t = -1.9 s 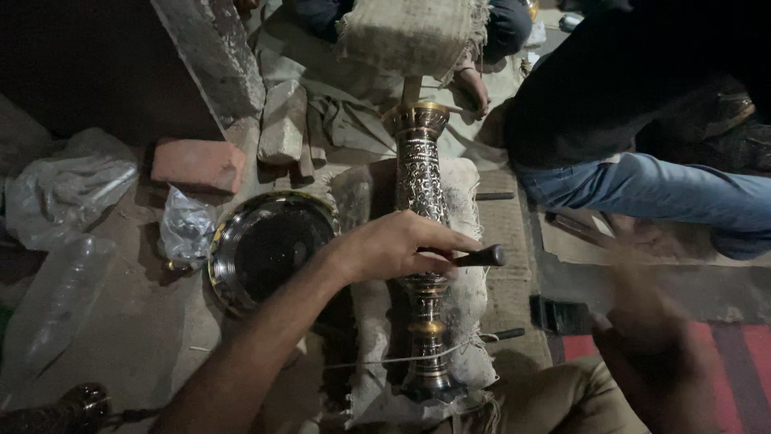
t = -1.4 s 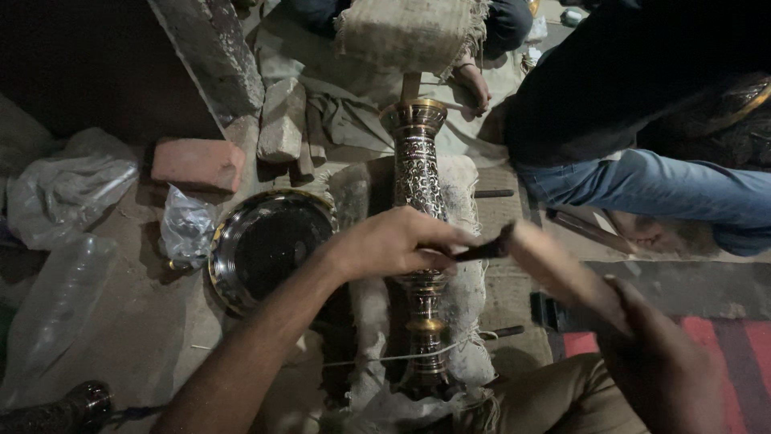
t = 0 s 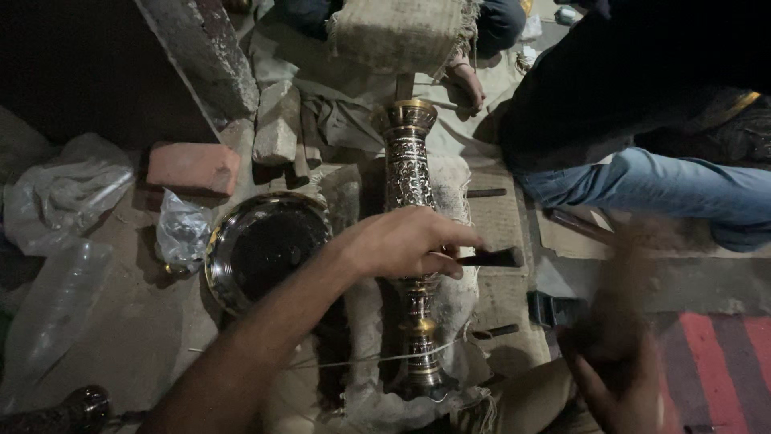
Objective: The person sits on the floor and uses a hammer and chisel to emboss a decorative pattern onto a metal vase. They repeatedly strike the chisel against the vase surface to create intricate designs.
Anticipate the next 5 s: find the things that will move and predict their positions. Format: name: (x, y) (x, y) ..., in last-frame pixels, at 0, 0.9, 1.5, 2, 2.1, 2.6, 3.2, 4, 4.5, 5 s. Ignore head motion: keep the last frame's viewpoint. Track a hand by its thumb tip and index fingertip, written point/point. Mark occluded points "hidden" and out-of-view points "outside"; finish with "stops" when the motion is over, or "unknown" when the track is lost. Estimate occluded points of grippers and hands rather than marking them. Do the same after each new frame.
dark metal chisel: (487, 258) (485, 260) (483, 260) (486, 260) (487, 256) (473, 232) (414, 253) hidden hidden hidden
wooden mallet stick: (624, 287) (561, 305) (578, 308) (569, 304) (579, 298) (590, 295) (559, 236) (522, 231) (534, 234) (554, 235)
left hand: (455, 275)/(485, 252) (455, 278)/(485, 258) (454, 278)/(485, 254) (458, 277)/(486, 253) (459, 277)/(488, 253) (462, 253)/(487, 225) (432, 258)/(415, 242) (428, 259)/(414, 243) (432, 256)/(418, 238) (438, 262)/(423, 250)
right hand: (574, 348)/(617, 305) (560, 353)/(592, 316) (569, 353)/(600, 309) (613, 327)/(599, 305) (632, 332)/(605, 315) (594, 337)/(613, 305) (578, 254)/(556, 218) (584, 251)/(537, 180) (598, 247)/(553, 183) (627, 251)/(589, 185)

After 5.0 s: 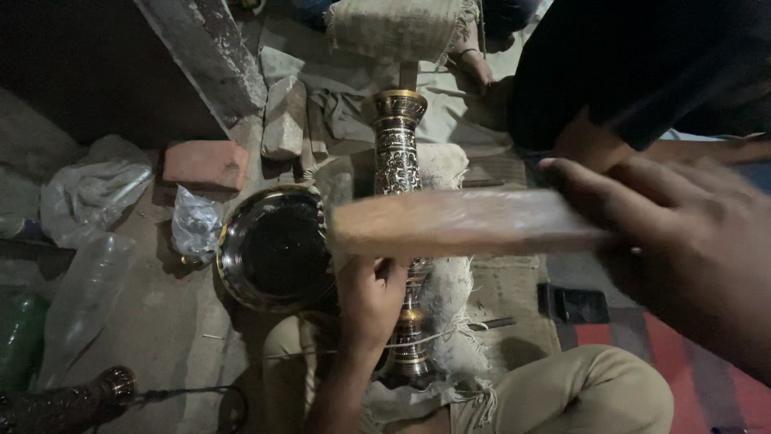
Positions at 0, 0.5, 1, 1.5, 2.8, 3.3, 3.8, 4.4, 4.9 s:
dark metal chisel: hidden (402, 239) (432, 237) (429, 236) (421, 237) (435, 237) (422, 254) (347, 321) (405, 240)
wooden mallet stick: (524, 222) (547, 208) (560, 179) (561, 214) (550, 224) (590, 227) (561, 247) (478, 382) (491, 279)
engraved metal vase: (401, 217) (401, 217) (401, 217) (401, 217) (401, 217) (401, 217) (401, 217) (401, 234) (402, 226)
left hand: (412, 251)/(397, 239) (429, 249)/(412, 223) (435, 250)/(428, 220) (429, 251)/(422, 219) (432, 251)/(430, 220) (435, 253)/(430, 221) (421, 256)/(416, 237) (378, 321)/(350, 301) (403, 268)/(406, 232)
right hand: (601, 237)/(557, 168) (609, 244)/(596, 191) (588, 227)/(593, 176) (592, 241)/(576, 178) (604, 247)/(591, 184) (614, 249)/(607, 184) (625, 268)/(607, 216) (432, 422)/(409, 399) (489, 352)/(514, 303)

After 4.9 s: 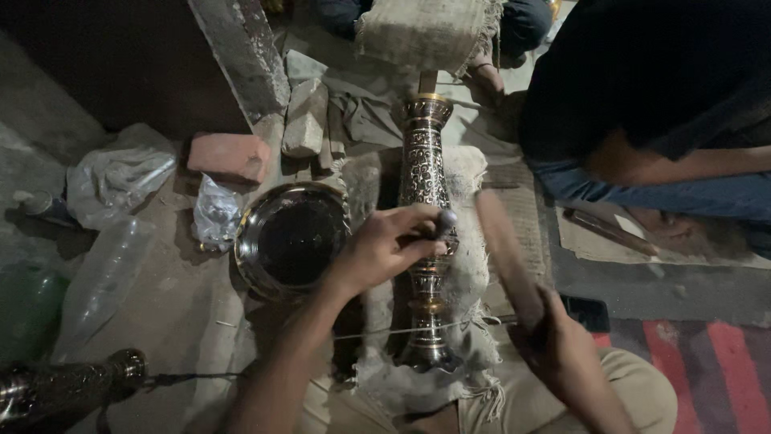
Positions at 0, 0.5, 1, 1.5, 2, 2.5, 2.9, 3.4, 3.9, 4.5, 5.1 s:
dark metal chisel: (442, 223) (461, 243) (460, 240) (459, 241) (458, 241) (470, 244) (465, 237) (412, 213) (421, 214) hidden hidden
wooden mallet stick: (513, 268) (576, 264) (604, 267) (579, 278) (555, 274) (573, 278) (571, 273) (551, 240) (550, 213) (526, 188) (513, 197)
left hand: (439, 248)/(443, 216) (441, 254)/(464, 232) (441, 253)/(467, 230) (436, 252)/(464, 232) (438, 255)/(464, 234) (443, 254)/(476, 235) (446, 245)/(472, 225) (435, 228)/(420, 210) (441, 227)/(431, 209) (432, 233)/(422, 220) (428, 236)/(420, 224)
right hand: (510, 334)/(534, 291) (545, 312)/(575, 271) (573, 304)/(590, 254) (585, 315)/(596, 260) (591, 315)/(610, 261) (596, 311)/(628, 273) (601, 316)/(623, 269) (563, 288)/(579, 238) (586, 229)/(558, 192) (588, 203)/(554, 142) (578, 204)/(536, 145)

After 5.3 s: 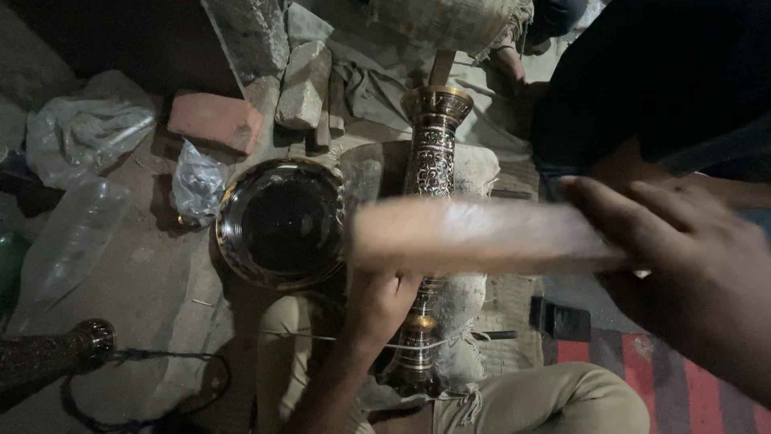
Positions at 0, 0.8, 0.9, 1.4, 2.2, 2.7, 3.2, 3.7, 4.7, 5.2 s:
dark metal chisel: hidden hidden hidden (428, 243) (398, 265) (447, 266) hidden hidden hidden (447, 256)
wooden mallet stick: (530, 237) (538, 234) (539, 235) (577, 219) (558, 252) (596, 228) (575, 247) (568, 254) (574, 241) (582, 243)
left hand: (425, 260)/(418, 245) (425, 261)/(423, 245) (429, 260)/(426, 244) (438, 261)/(434, 240) (433, 267)/(420, 251) (448, 270)/(447, 245) (441, 266)/(437, 248) (436, 265)/(432, 245) (439, 264)/(439, 249) (446, 267)/(439, 235)
right hand: (603, 261)/(566, 185) (604, 263)/(574, 182) (612, 251)/(571, 183) (629, 252)/(608, 189) (653, 263)/(611, 203) (643, 246)/(600, 197) (629, 267)/(604, 201) (621, 274)/(599, 201) (620, 270)/(598, 195) (651, 261)/(623, 204)

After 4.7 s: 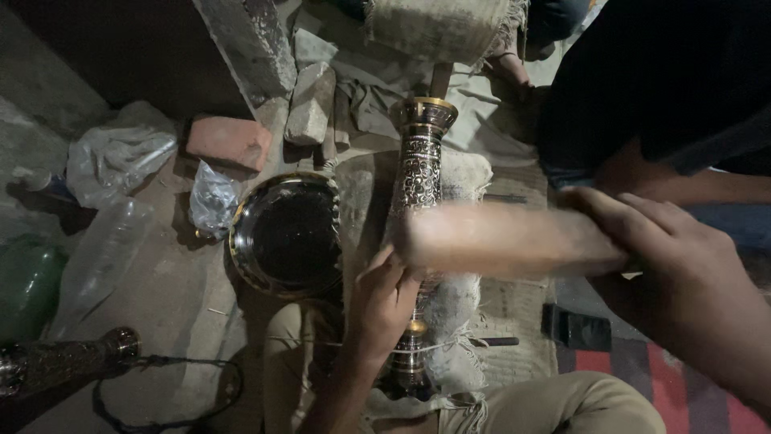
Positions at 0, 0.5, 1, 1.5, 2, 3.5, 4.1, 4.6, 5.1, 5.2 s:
dark metal chisel: hidden (424, 260) (365, 276) (349, 265) (439, 279) (440, 288) (449, 285) (469, 284) stops
wooden mallet stick: (548, 241) (559, 243) (540, 307) (471, 380) (517, 314) (541, 341) (576, 353) (523, 337) (557, 338) (563, 346)
engraved metal vase: (417, 225) (417, 225) (417, 225) (415, 242) stops
left hand: (420, 268)/(419, 254) (425, 271)/(414, 239) (401, 275)/(385, 266) (377, 287)/(358, 249) (423, 299)/(452, 270) (414, 295)/(453, 279) (422, 296)/(457, 277) (444, 294)/(478, 276) (439, 297)/(472, 278) (439, 299)/(470, 277)
right hand: (598, 269)/(566, 193) (630, 259)/(596, 201) (617, 334)/(580, 272) (425, 433)/(398, 406) (493, 368)/(530, 337) (539, 375)/(579, 351) (550, 380)/(587, 363) (526, 365)/(553, 328) (550, 373)/(594, 339) (547, 371)/(587, 338)

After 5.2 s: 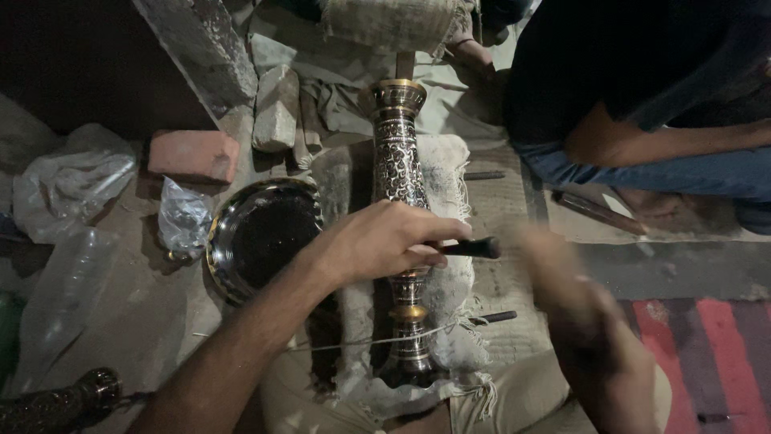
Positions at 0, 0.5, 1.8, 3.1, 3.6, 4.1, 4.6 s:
dark metal chisel: (466, 248) (467, 250) (394, 247) hidden hidden hidden (407, 238)
wooden mallet stick: (566, 295) (588, 297) (568, 243) (506, 216) (537, 215) (531, 232) (555, 209)
left hand: (440, 266)/(468, 240) (441, 269)/(470, 242) (425, 250)/(406, 242) (416, 246)/(402, 235) (415, 243)/(402, 236) (409, 258)/(396, 241) (438, 246)/(417, 240)
right hand: (554, 323)/(589, 283) (549, 322)/(587, 280) (589, 257)/(555, 209) (590, 232)/(546, 167) (602, 227)/(561, 161) (617, 242)/(578, 178) (585, 232)/(575, 183)

